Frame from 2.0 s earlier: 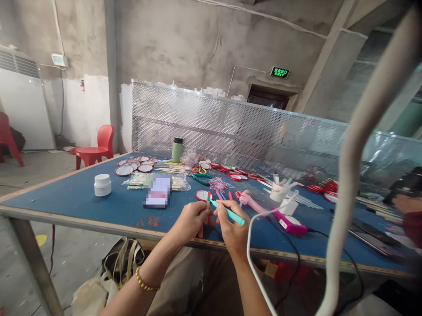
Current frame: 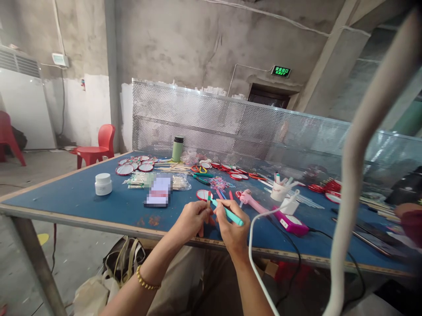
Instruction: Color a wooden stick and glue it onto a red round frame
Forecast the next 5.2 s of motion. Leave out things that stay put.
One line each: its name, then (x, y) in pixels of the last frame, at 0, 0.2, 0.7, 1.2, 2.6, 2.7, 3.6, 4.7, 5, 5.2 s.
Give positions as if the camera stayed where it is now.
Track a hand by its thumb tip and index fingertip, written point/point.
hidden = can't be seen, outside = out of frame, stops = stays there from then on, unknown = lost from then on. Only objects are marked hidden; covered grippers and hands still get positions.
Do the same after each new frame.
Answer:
teal marker: (228, 212) (228, 212) (230, 214) (236, 208) (239, 186) (238, 189) (236, 187) hidden hidden hidden
pink marker: (219, 194) (219, 194) (219, 194) (219, 194) (219, 194) (219, 194) (219, 194) (219, 194) (222, 192) (232, 187)
right hand: (218, 205)/(216, 205) (218, 206)/(216, 205) (218, 207)/(216, 203) (220, 200)/(216, 196) (235, 185)/(230, 181) (233, 188)/(226, 186) (232, 192)/(230, 196) (218, 197)/(219, 199) (223, 196)/(222, 198) (228, 187)/(227, 184)

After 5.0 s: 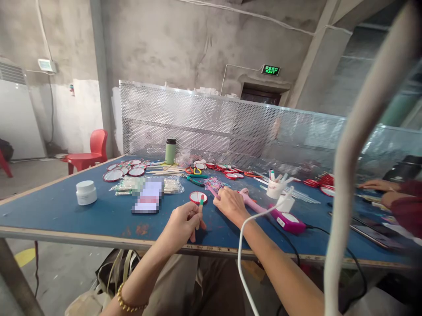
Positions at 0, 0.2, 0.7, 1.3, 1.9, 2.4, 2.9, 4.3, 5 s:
pink marker: (215, 193) (225, 187) (250, 181) (225, 204) (218, 217) (218, 220) stops
left hand: (201, 215)/(199, 222) (201, 215)/(201, 222) (203, 216)/(205, 223) (204, 214)/(205, 220) (205, 215)/(208, 222) (204, 216)/(207, 223) stops
right hand: (219, 196)/(218, 199) (223, 187)/(222, 184) (242, 186)/(249, 177) (229, 199)/(224, 205) (219, 212)/(214, 208) (217, 215)/(211, 211) (216, 215)/(209, 212) stops

